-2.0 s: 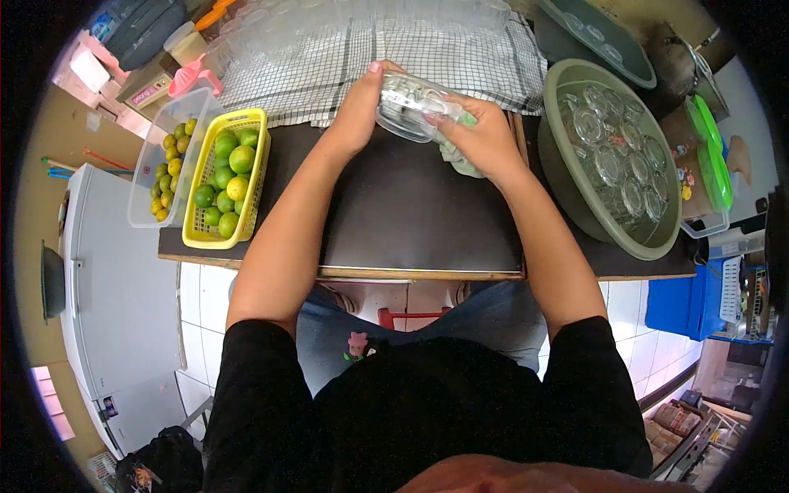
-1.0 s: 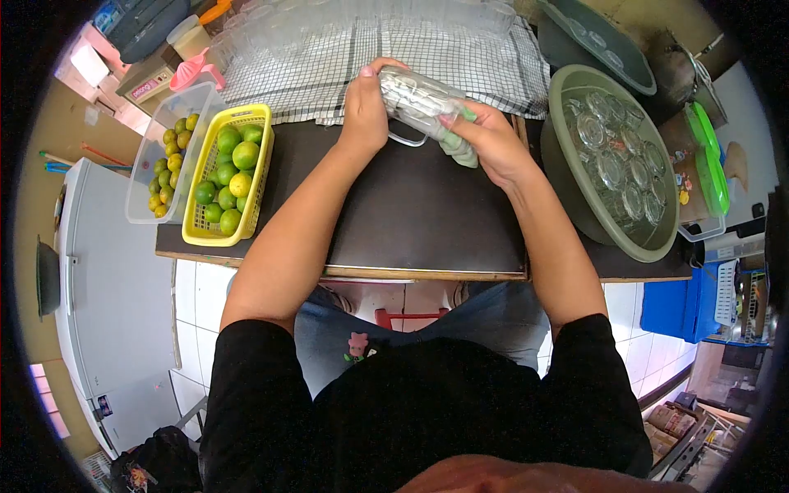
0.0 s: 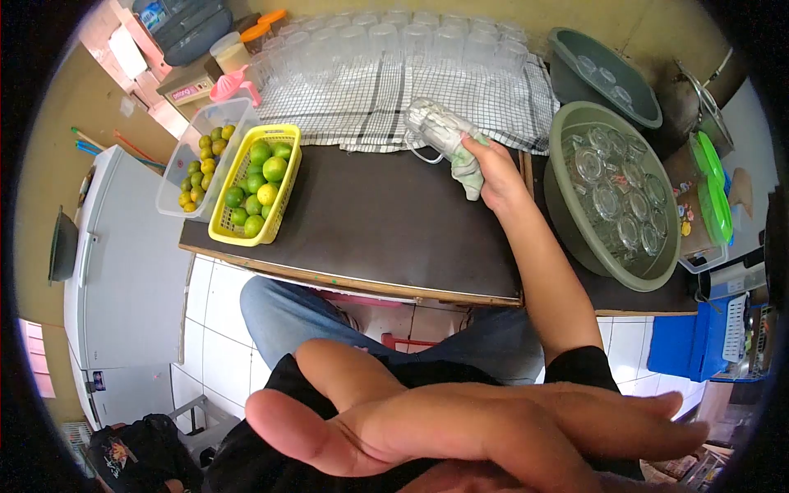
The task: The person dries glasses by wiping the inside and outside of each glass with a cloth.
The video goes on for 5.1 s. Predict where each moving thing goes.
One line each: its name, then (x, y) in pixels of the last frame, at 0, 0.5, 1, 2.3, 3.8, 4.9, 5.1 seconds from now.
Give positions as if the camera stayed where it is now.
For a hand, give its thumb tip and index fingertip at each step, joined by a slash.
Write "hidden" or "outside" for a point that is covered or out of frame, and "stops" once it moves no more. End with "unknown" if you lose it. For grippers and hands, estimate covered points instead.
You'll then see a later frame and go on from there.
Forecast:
clear glass mug: (436, 128) (444, 124) (446, 125) (447, 122) (436, 120) (435, 120) (451, 110)
white and green cloth: (461, 158) (466, 154) (465, 153) (466, 153) (443, 143) (458, 160) (465, 138)
left hand: (210, 402)/outside (320, 389)/outside (353, 328)/(632, 436) (379, 242)/(674, 318) (411, 80)/(431, 89) (402, 75)/(423, 76) (413, 77)/(431, 84)
right hand: (463, 134)/(453, 131) (469, 131)/(460, 130) (470, 131)/(459, 131) (473, 129)/(462, 129) (446, 155)/(437, 134) (460, 141)/(444, 136) (459, 140)/(452, 124)

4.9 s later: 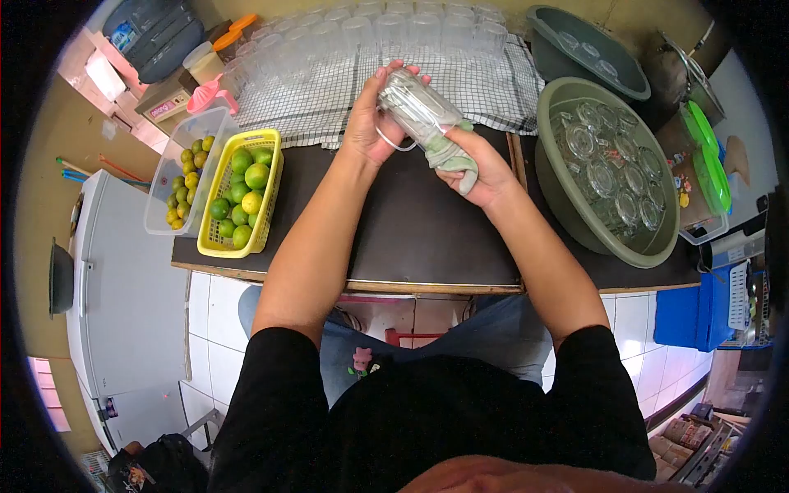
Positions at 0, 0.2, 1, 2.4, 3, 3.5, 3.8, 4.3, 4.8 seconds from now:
clear glass mug: (415, 108) (431, 97) (428, 105) (356, 99) (354, 85) (442, 83) (339, 20) (319, 47) (317, 53)
white and green cloth: (444, 148) (449, 125) (444, 141) (428, 138) (409, 179) (421, 180) stops
left hand: (377, 65)/(400, 64) (390, 66)/(409, 72) (395, 68)/(420, 77) (315, 86)/(348, 67) (314, 64)/(338, 64) (363, 63)/(387, 66) (417, 117)/(394, 92) (426, 126)/(404, 91) (426, 124)/(405, 89)
right hand: (445, 128)/(427, 124) (444, 127)/(435, 111) (437, 129)/(431, 114) (435, 124)/(424, 130) (424, 161)/(430, 164) (429, 112)/(467, 70) (325, 39)/(348, 16) (311, 72)/(336, 41) (311, 72)/(333, 40)

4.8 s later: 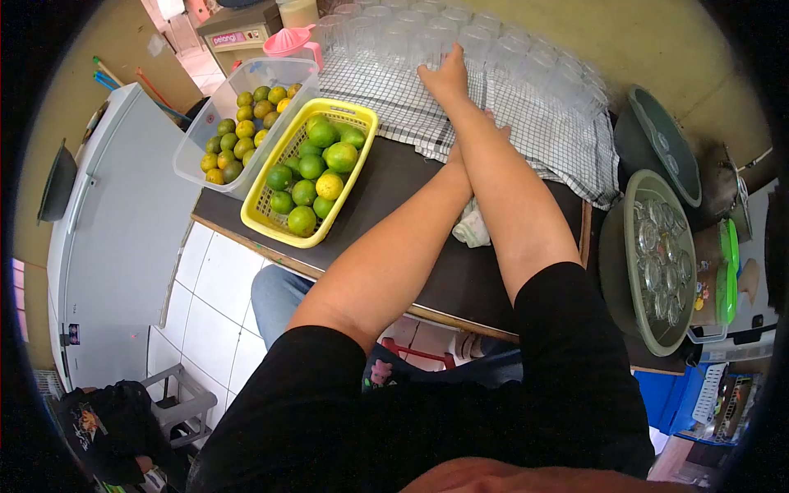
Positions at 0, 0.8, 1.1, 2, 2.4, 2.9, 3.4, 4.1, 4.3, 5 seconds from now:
white and green cloth: (471, 226) (471, 226) (471, 226) (471, 226) (471, 226) (471, 226) (471, 226) (471, 226) (485, 218) (543, 209)
clear glass mug: hidden hidden hidden hidden (657, 142) (662, 147) (676, 94) (505, 101) (488, 99) (502, 114)
left hand: (521, 166)/(509, 122) (521, 161)/(505, 123) (519, 160)/(505, 124) (519, 158)/(505, 124) (518, 158)/(505, 124) (518, 157)/(505, 123) (520, 146)/(508, 118) (531, 117)/(502, 90) (519, 109)/(486, 88) (513, 100)/(504, 98)
right hand: (418, 64)/(451, 41) (613, 42)/(644, 45) (676, 142)/(703, 149) (648, 156)/(651, 151) (645, 143)/(661, 147) (663, 140)/(676, 155) (694, 103)/(684, 101) (532, 200)/(534, 161) (501, 242)/(492, 201) (601, 172)/(591, 168)

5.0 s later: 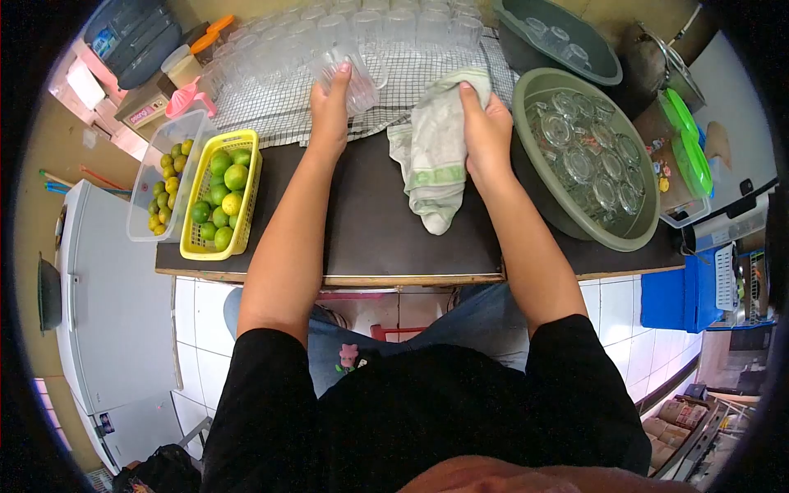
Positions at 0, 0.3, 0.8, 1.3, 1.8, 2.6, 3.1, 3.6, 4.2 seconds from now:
white and green cloth: (436, 148) (443, 146) (434, 137) (419, 187) (408, 198) (411, 145) (409, 109) (443, 113) (449, 110)
clear glass mug: (349, 81) (382, 87) (335, 80) (335, 80) (342, 82) (340, 82) (367, 86) (399, 92) (389, 84)
left hand: (348, 66)/(350, 67) (361, 65)/(397, 75) (306, 65)/(351, 68) (307, 65)/(346, 67) (316, 67)/(352, 70) (314, 63)/(351, 66) (448, 104)/(447, 79) (430, 103)/(395, 84) (389, 73)/(389, 65)
right hand: (461, 86)/(453, 88) (462, 78)/(447, 80) (423, 55)/(426, 49) (412, 263)/(384, 233) (401, 166)/(402, 119) (423, 135)/(423, 132) (442, 70)/(452, 64) (442, 92)/(436, 87) (495, 78)/(455, 64)

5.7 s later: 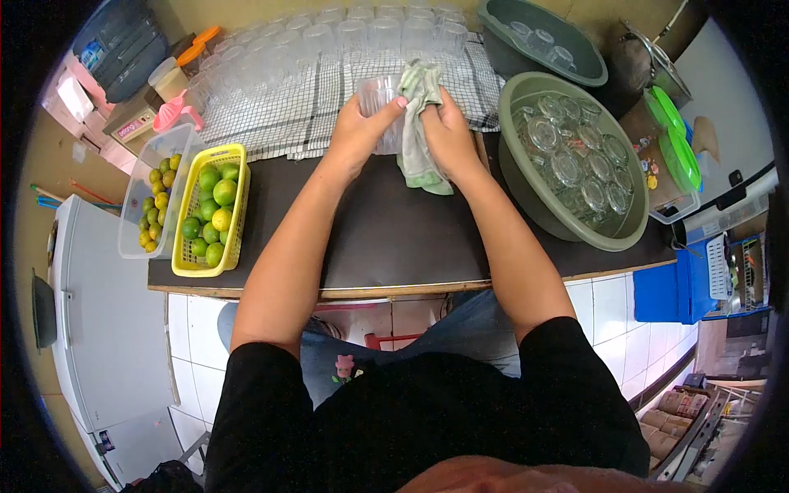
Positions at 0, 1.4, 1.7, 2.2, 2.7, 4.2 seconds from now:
white and green cloth: (422, 126) (432, 105) (435, 105) (435, 102) (415, 118) (388, 140)
clear glass mug: (382, 113) (401, 119) (399, 122) (384, 104) (376, 130) (406, 115)
left hand: (407, 104)/(400, 102) (436, 139)/(390, 82) (436, 141)/(385, 87) (414, 110)/(374, 82) (383, 88)/(391, 104) (367, 91)/(395, 93)
right hand: (423, 104)/(417, 94) (445, 89)/(418, 87) (448, 92)/(407, 88) (458, 91)/(425, 78) (416, 113)/(418, 89) (389, 116)/(407, 96)

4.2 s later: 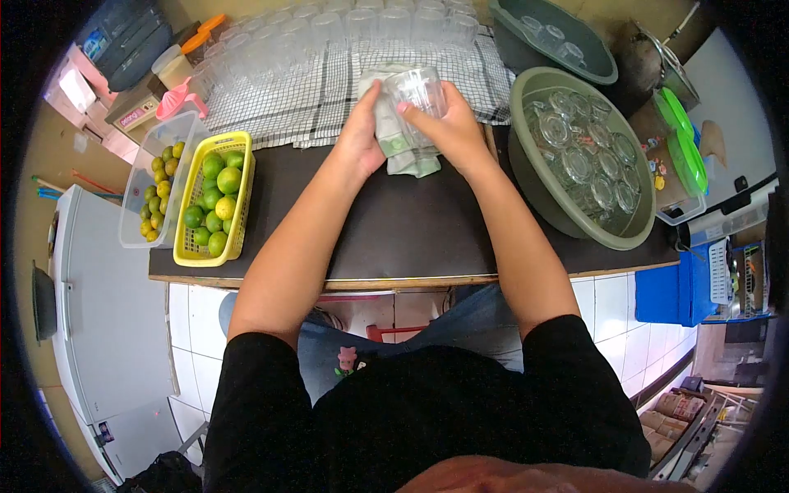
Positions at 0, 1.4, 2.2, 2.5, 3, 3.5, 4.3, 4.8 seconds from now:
white and green cloth: (397, 129) (379, 119) (378, 113) (380, 117) (385, 111) (394, 111) (381, 127) (376, 114)
clear glass mug: (417, 105) (422, 119) (414, 124) (419, 131) (423, 143) (430, 119) (421, 97) (406, 129)
right hand: (400, 105)/(418, 86) (445, 90)/(441, 83) (451, 79)/(440, 112) (453, 82)/(440, 120) (442, 84)/(436, 126) (462, 83)/(454, 113) (469, 71)/(457, 103) (414, 92)/(438, 119)

